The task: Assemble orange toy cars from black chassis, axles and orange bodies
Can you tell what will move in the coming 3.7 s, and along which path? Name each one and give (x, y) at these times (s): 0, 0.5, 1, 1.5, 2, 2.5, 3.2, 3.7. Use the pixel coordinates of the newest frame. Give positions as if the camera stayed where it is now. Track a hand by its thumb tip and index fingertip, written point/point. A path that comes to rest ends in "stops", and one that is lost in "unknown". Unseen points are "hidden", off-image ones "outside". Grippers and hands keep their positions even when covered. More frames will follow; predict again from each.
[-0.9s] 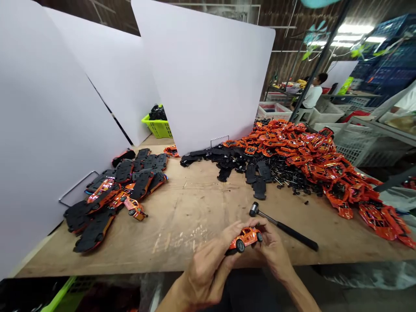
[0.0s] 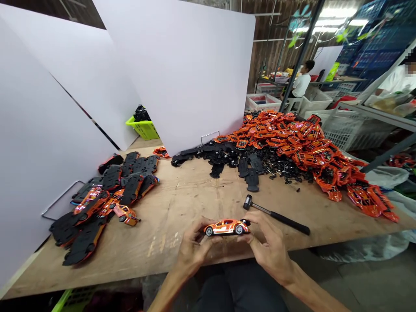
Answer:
assembled orange toy car: (227, 228) (123, 187) (128, 191) stops
black car chassis: (253, 180) (253, 180) (249, 178) (221, 190) (222, 219) (227, 223) stops
orange car body: hidden hidden hidden hidden hidden hidden (334, 210) (317, 224)
metal axle with black wheels: hidden hidden hidden hidden (223, 214) (239, 221) stops
left hand: (219, 234)/(217, 227) (123, 191)/(115, 190) (215, 179)/(214, 168) (218, 188)/(217, 186) (218, 213)/(215, 215) (220, 215)/(214, 219) (217, 217)/(214, 218) (216, 218)/(213, 219)
right hand: (244, 230)/(238, 221) (262, 206)/(260, 198) (252, 176)/(256, 173) (291, 180)/(293, 181) (229, 224)/(227, 224) (257, 205)/(258, 189) (296, 189)/(296, 177) (310, 215)/(311, 200)

